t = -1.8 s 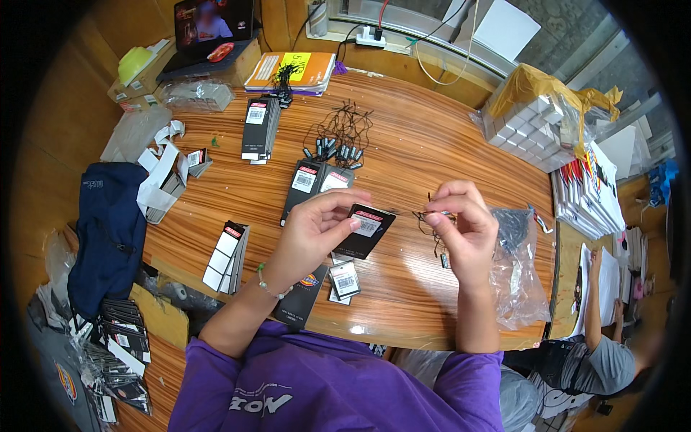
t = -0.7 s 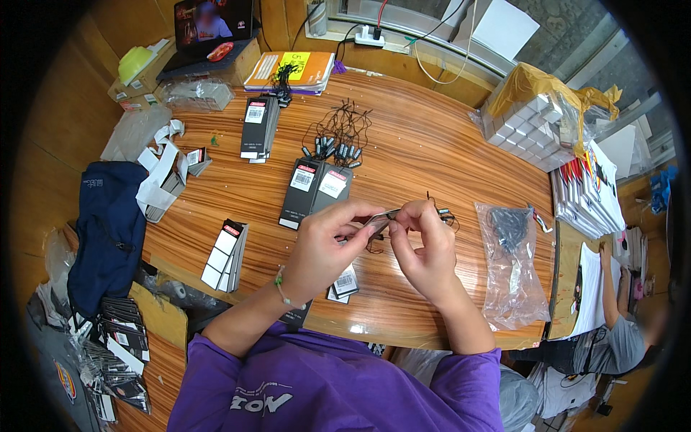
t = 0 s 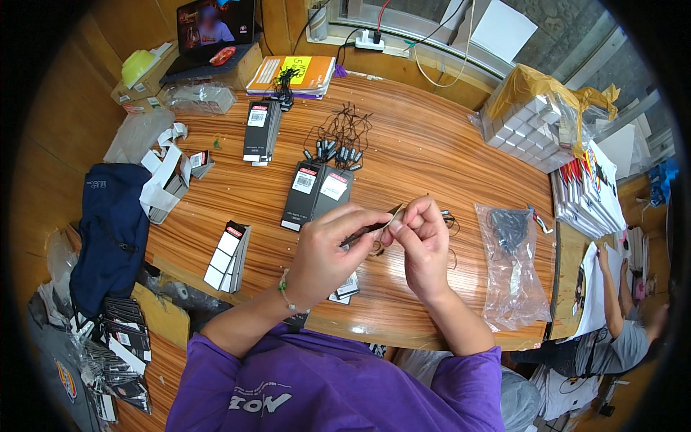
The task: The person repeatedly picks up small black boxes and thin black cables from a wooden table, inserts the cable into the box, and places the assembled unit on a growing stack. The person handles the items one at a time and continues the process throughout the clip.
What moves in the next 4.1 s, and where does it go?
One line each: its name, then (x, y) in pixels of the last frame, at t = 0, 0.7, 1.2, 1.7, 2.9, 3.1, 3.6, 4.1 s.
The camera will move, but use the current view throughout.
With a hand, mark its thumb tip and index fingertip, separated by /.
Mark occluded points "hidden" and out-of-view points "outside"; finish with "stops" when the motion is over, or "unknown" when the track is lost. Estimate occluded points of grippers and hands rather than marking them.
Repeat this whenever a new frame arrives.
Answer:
black logo hang tag: (367, 229) (365, 231) (355, 194) (371, 215) (443, 217) (402, 219) (405, 216) (384, 241)
small barcode tag: (389, 224) hidden hidden hidden hidden (403, 217) hidden hidden
black string with seal: (377, 248) (377, 244) (366, 245) (371, 241) (459, 205) (448, 198) (423, 212) (381, 262)
long tag with white labels: (222, 255) (222, 255) (222, 255) (222, 255) (219, 259) (220, 258) (230, 235) (382, 218)
left hand: (371, 234)/(384, 215) (370, 235)/(383, 214) (354, 227)/(377, 221) (365, 233)/(378, 224) (233, 245)/(235, 218) (235, 248)/(236, 216) (240, 228)/(237, 209) (383, 228)/(383, 216)
right hand: (394, 223)/(406, 220) (394, 232)/(391, 229) (389, 228)/(385, 199) (391, 220)/(395, 199) (473, 194)/(472, 176) (462, 196)/(462, 175) (426, 215)/(431, 189) (399, 225)/(409, 209)

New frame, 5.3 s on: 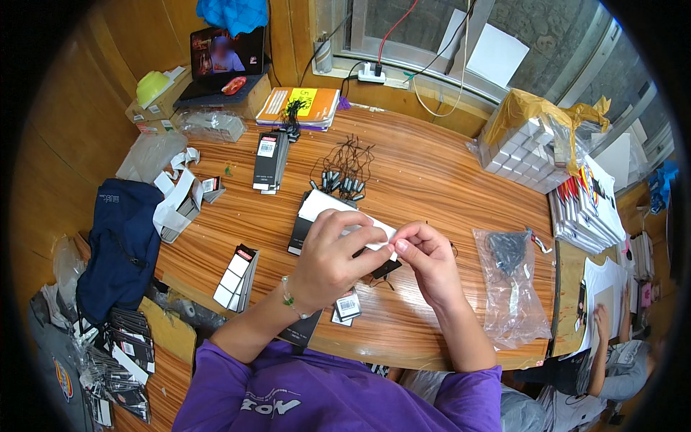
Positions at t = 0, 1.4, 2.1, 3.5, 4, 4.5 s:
black logo hang tag: (384, 269) (385, 275) (371, 270) (372, 269) (368, 262) (391, 302)
small barcode tag: hidden hidden (374, 268) (374, 250) (376, 254) (383, 273)
black string with seal: (384, 282) (391, 256) (388, 253) (411, 226) (423, 225) (432, 243)
long tag with white labels: (343, 217) (378, 255) hidden hidden hidden hidden
left hand: (373, 259)/(385, 249) (382, 255)/(377, 249) (379, 255)/(375, 252) (392, 282)/(375, 224) (393, 287)/(390, 230) (397, 296)/(405, 253)
right hand: (401, 240)/(394, 239) (396, 263)/(403, 245) (392, 261)/(398, 247) (409, 234)/(398, 243) (417, 239)/(403, 246) (442, 236)/(423, 245)

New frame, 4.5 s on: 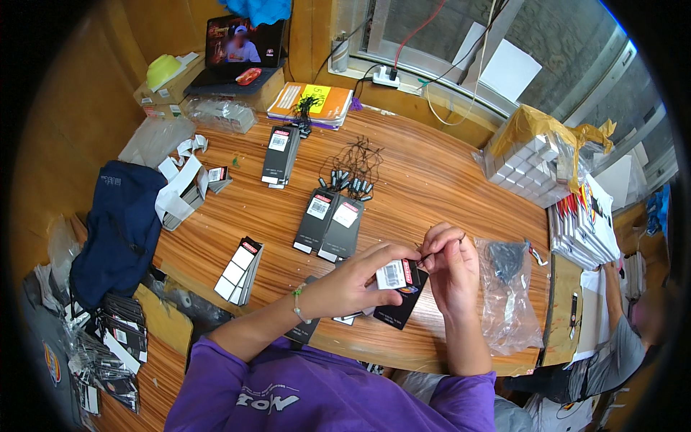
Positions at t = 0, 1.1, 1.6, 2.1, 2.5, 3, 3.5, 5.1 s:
black logo hang tag: (399, 302) (328, 238) (335, 236) (342, 228) (341, 226) (324, 219) (316, 220) (316, 220)
small barcode tag: (394, 274) hidden (347, 217) (350, 212) (349, 211) (327, 207) (319, 207) (319, 207)
black string with seal: (443, 248) (372, 169) (371, 165) (374, 168) (369, 171) (356, 170) (349, 171) hidden
black logo hang tag: (304, 326) (304, 326) (304, 326) (304, 326) (304, 326) (304, 326) (304, 326) (306, 295)
small barcode tag: hidden (345, 274) (345, 274) (345, 274) (345, 274) (345, 274) (345, 274) (373, 272)
left hand: (406, 297)/(415, 256) (353, 216)/(364, 197) (357, 205)/(358, 188) (355, 202)/(354, 189) (353, 208)/(352, 195) (343, 215)/(334, 184) (316, 265)/(310, 230) (312, 299)/(312, 271)
right hand: (454, 242)/(434, 249) (426, 145)/(400, 157) (411, 142)/(390, 154) (411, 144)/(393, 155) (398, 138)/(382, 148) (377, 137)/(368, 143) (368, 138)/(368, 134) (382, 279)/(382, 259)

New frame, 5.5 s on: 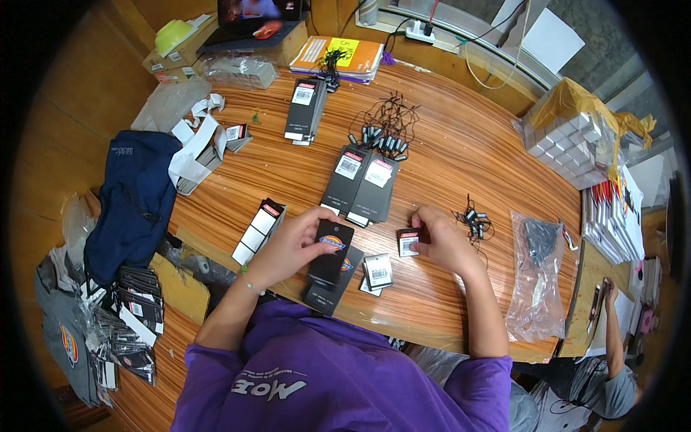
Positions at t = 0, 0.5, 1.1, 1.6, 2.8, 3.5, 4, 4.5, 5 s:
black logo hang tag: (329, 252) (371, 258) (383, 249) (428, 250) (415, 224) (426, 215) (424, 219) (418, 218) (423, 214)
small barcode tag: (409, 243) (379, 245) (382, 243) (436, 250) (422, 216) (429, 214) (434, 213) (433, 210) (428, 214)
black string with seal: hidden hidden (490, 203) (448, 227) (423, 251) (418, 246) stops
left hand: (333, 253)/(339, 221) (368, 248)/(375, 223) (373, 240)/(380, 231) (432, 246)/(434, 239) (415, 218)/(416, 203) (421, 227)/(418, 219) (427, 229)/(423, 222) (424, 224)/(419, 219) (421, 223)/(420, 217)
right hand: (417, 243)/(418, 225) (399, 243)/(406, 219) (496, 203)/(501, 202) (464, 233)/(458, 223) (444, 223)/(446, 216) (439, 222)/(444, 223) (438, 223)/(443, 223) (438, 214)/(448, 211) (440, 217)/(444, 205)

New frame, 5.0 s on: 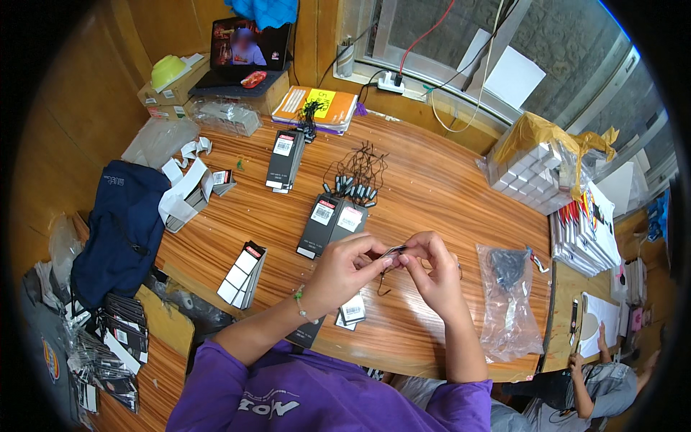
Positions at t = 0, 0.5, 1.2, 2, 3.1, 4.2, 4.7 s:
black logo hang tag: (389, 254) (387, 258) (367, 241) (421, 260) (404, 278) (412, 273) (396, 277)
black string with seal: (382, 283) (382, 284) (381, 285) (443, 243) (412, 254) (403, 249) (432, 243)
long tag with white labels: (240, 272) (240, 272) (240, 272) (238, 276) (363, 252) (399, 252) (401, 254)
left hand: (387, 262)/(387, 256) (386, 265)/(384, 261) (380, 267)/(389, 260) (249, 267)/(255, 241) (372, 243)/(368, 233) (393, 263)/(392, 255) (386, 259)/(390, 254)
right hand: (405, 255)/(408, 244) (397, 259)/(399, 251) (402, 253)/(402, 249) (463, 228)/(463, 225) (412, 262)/(419, 252) (409, 249)/(406, 239) (464, 221)/(456, 224)

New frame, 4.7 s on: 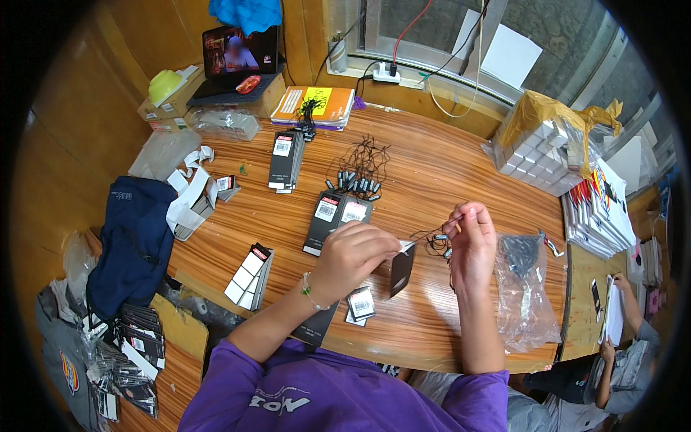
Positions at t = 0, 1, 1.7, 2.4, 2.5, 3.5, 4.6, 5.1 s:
black logo hang tag: (402, 270) (416, 288) (415, 270) (414, 287) (411, 290) (401, 265) (397, 275) (381, 277)
small barcode tag: hidden hidden hidden (416, 277) (417, 276) (402, 263) (400, 273) (385, 271)
black string with seal: (437, 233) (435, 244) (432, 244) hidden hidden (418, 238) (404, 256) (403, 250)
long tag with white labels: (404, 246) (415, 257) (406, 257) (400, 232) (394, 237) (384, 237) (381, 249) (379, 244)
left hand: (390, 252)/(394, 247) (400, 265)/(411, 260) (415, 281)/(411, 256) (410, 276)/(406, 257) (409, 273)/(406, 258) (391, 241)/(394, 233) (397, 253)/(400, 248) (397, 250)/(400, 232)
right hand: (469, 208)/(461, 212) (482, 224)/(472, 227) (462, 225)/(452, 227) (425, 229)/(417, 233) (427, 228)/(418, 233) (432, 240)/(431, 222) (408, 262)/(416, 248) (397, 263)/(401, 247)

